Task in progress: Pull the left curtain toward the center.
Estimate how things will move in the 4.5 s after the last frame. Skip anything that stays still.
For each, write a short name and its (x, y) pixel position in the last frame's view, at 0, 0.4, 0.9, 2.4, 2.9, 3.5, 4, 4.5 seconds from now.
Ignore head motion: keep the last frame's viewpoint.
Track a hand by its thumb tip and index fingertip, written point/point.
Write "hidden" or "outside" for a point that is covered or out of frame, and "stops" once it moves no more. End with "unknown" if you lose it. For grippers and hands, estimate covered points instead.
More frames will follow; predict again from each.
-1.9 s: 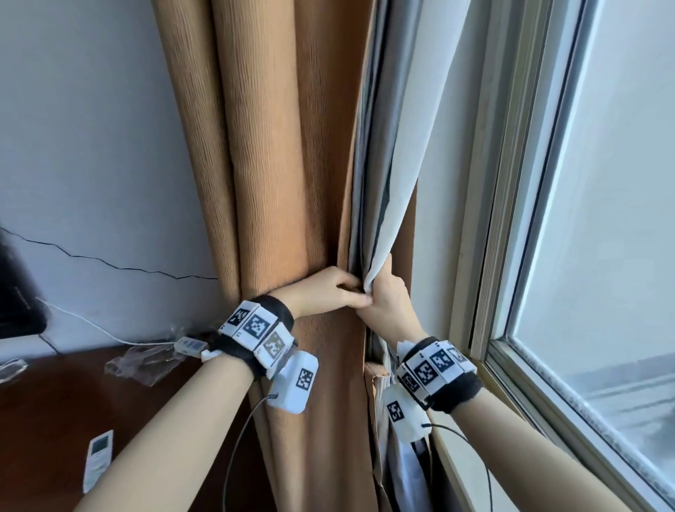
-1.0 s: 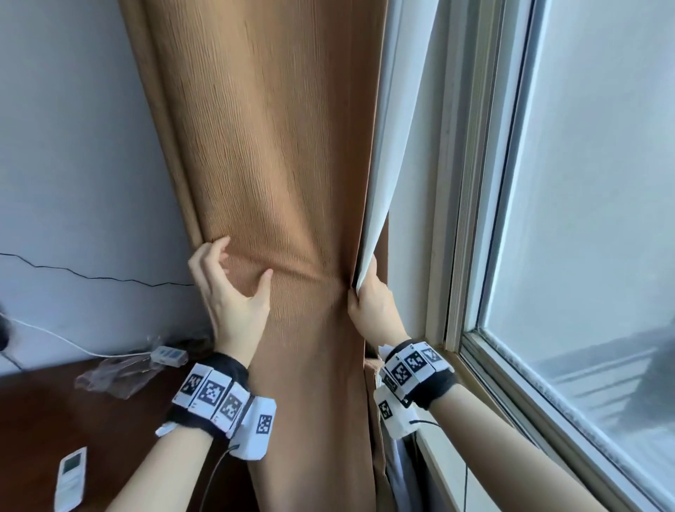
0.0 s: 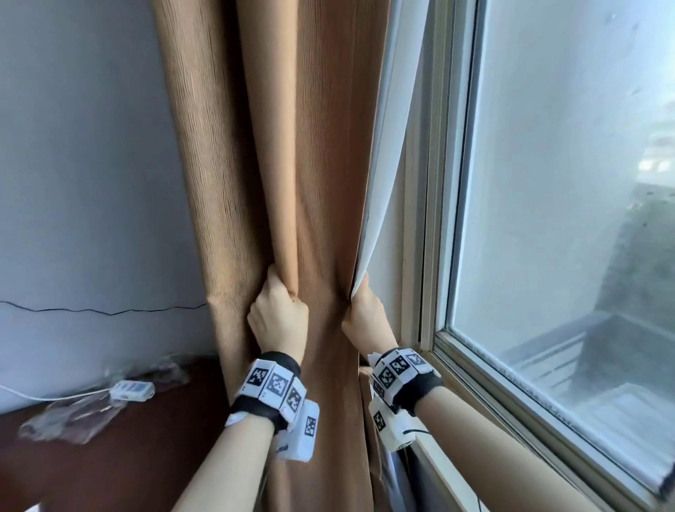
brown curtain with pale lining: (295, 232) (295, 230) (304, 226) (312, 279) (315, 272) (321, 287) (315, 297) (314, 299)
left hand: (287, 298)/(278, 272) (331, 338)/(325, 302) (355, 348)/(349, 316) (351, 348)/(326, 302) (356, 368)/(347, 319) (287, 319)/(277, 332) (194, 326)/(198, 340) (351, 364)/(328, 337)
right hand: (351, 311)/(350, 270) (354, 316)/(350, 283) (355, 304)/(358, 288) (365, 316)/(360, 287) (361, 315)/(365, 277) (371, 319)/(368, 279) (386, 309)/(383, 276) (361, 312)/(366, 283)

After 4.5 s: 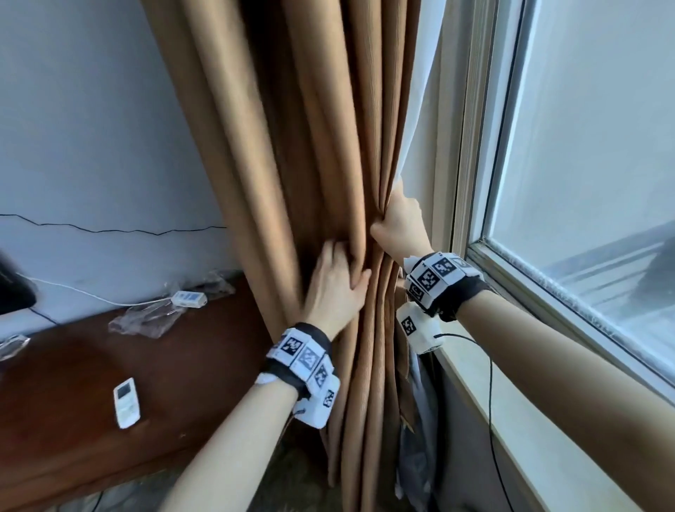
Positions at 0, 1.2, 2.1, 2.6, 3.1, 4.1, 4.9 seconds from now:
brown curtain with pale lining: (327, 206) (323, 204) (335, 186) (337, 193) (337, 193) (346, 181) (352, 183)
left hand: (367, 272)/(344, 246) (265, 210)/(222, 184) (404, 274)/(366, 240) (411, 281)/(377, 232) (302, 193)/(304, 187) (381, 251)/(374, 229) (321, 216)/(326, 215)
right hand: (377, 218)/(384, 186) (388, 227)/(391, 193) (380, 232)/(384, 193) (357, 224)/(379, 193) (375, 213)/(383, 190) (377, 213)/(382, 197) (383, 224)/(384, 211)

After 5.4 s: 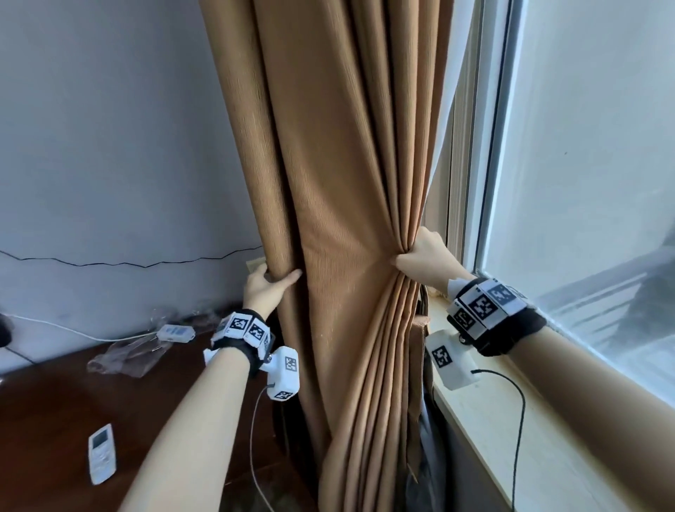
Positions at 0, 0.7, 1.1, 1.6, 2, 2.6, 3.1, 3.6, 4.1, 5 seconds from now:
brown curtain with pale lining: (348, 222) (321, 234) (345, 233) (341, 226) (348, 240) (346, 242) (331, 241) (338, 233) (347, 236) (343, 231)
left hand: (297, 271)/(281, 267) (223, 317)/(216, 319) (369, 314)/(359, 300) (395, 312)/(385, 295) (281, 269)/(270, 257) (274, 263)/(273, 269) (341, 302)/(338, 305) (365, 318)/(372, 281) (289, 270)/(301, 256) (295, 268)/(289, 269)
right hand: (401, 257)/(402, 255) (394, 256)/(394, 253) (391, 262)/(388, 257) (353, 265)/(372, 249) (392, 263)/(396, 261) (394, 255)/(396, 256) (376, 264)/(375, 249) (360, 253)/(375, 240) (390, 266)/(395, 264) (387, 254)/(389, 249)

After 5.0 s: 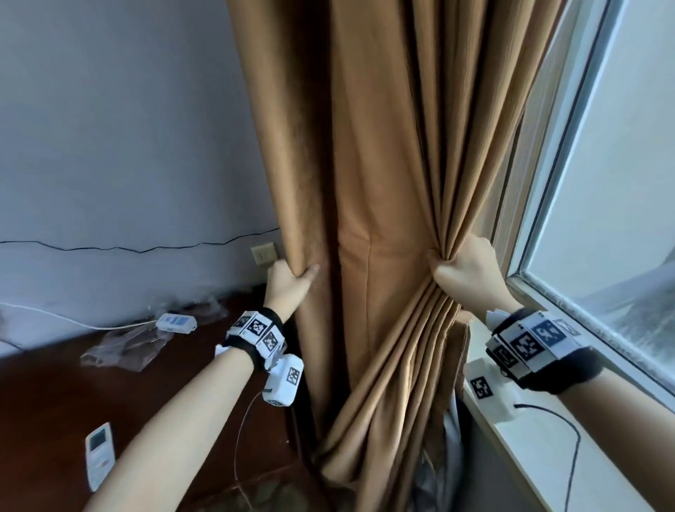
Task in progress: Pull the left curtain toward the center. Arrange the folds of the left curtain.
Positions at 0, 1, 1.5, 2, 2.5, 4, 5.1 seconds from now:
brown curtain with pale lining: (380, 227) (367, 250) (390, 230) (387, 237) (382, 239) (408, 228) (411, 251)
left hand: (317, 267)/(309, 268) (407, 350)/(408, 309) (275, 265)/(252, 236) (290, 245)/(281, 246) (371, 312)/(356, 331) (319, 234)/(326, 235) (433, 298)/(416, 302)
right hand: (437, 259)/(444, 255) (425, 301)/(427, 265) (446, 294)/(454, 297) (443, 286)/(456, 285) (418, 290)/(422, 248) (443, 290)/(444, 271) (423, 309)/(409, 262)

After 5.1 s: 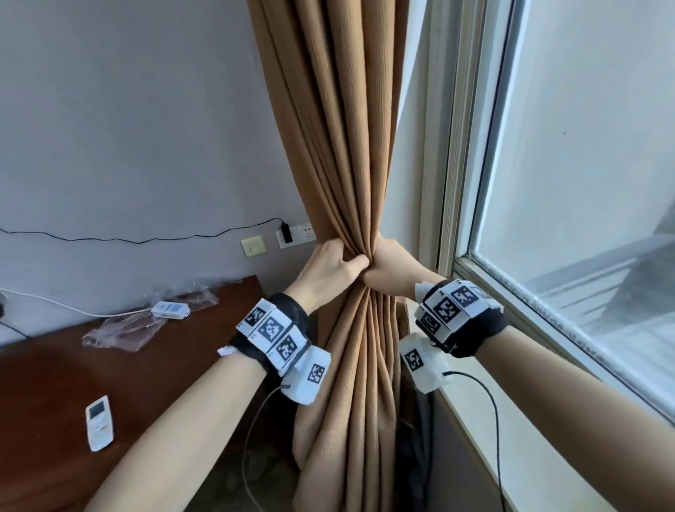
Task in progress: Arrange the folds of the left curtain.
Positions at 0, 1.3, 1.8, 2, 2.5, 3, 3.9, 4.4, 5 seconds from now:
brown curtain with pale lining: (353, 222) (338, 192) (343, 193) (334, 203) (343, 201) (344, 204) (347, 210) (346, 202) (357, 204)
brown fabric tie strap: (403, 338) (402, 365) (324, 379) (278, 353) (331, 311) (329, 307) (339, 286) (331, 262) (319, 283)
left hand: (365, 255)/(358, 262) (357, 222)/(347, 233) (359, 224)/(350, 232) (349, 227)/(343, 235) (360, 224)/(351, 235) (361, 223)/(356, 233) (341, 300)/(331, 283) (291, 234)/(307, 233) (288, 275)/(287, 277)
right hand: (364, 269)/(357, 234) (391, 305)/(393, 322) (324, 315)/(326, 331) (318, 325)/(306, 277) (344, 296)/(349, 275) (324, 267)/(365, 201) (362, 255)/(362, 238) (360, 257)/(361, 242) (359, 251)/(363, 234)

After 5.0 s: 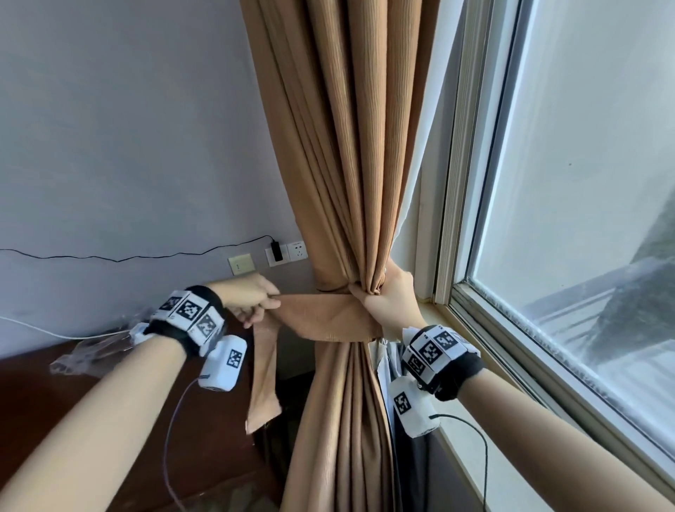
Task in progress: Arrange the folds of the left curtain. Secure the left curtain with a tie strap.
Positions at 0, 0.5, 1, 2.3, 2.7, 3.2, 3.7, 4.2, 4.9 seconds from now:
brown curtain with pale lining: (353, 232) (339, 224) (343, 228) (327, 230) (329, 234) (331, 198) (332, 220) (341, 217) (356, 214)
brown fabric tie strap: (311, 317) (330, 304) (333, 309) (325, 325) (321, 327) (324, 336) (324, 334) (336, 328) (355, 324)
left hand: (278, 305)/(277, 307) (293, 264)/(307, 263) (288, 277)/(305, 280) (326, 260)/(326, 252) (321, 262)/(320, 255) (320, 261)/(317, 253) (322, 264)/(326, 257) (331, 262)/(333, 255) (338, 270)/(318, 246)
right hand: (355, 283)/(360, 264) (349, 285)/(353, 274) (345, 284)/(354, 268) (312, 301)/(329, 255) (370, 291)/(360, 271) (347, 282)/(352, 296) (387, 287)/(394, 284) (396, 351)/(377, 336) (388, 322)/(395, 339)

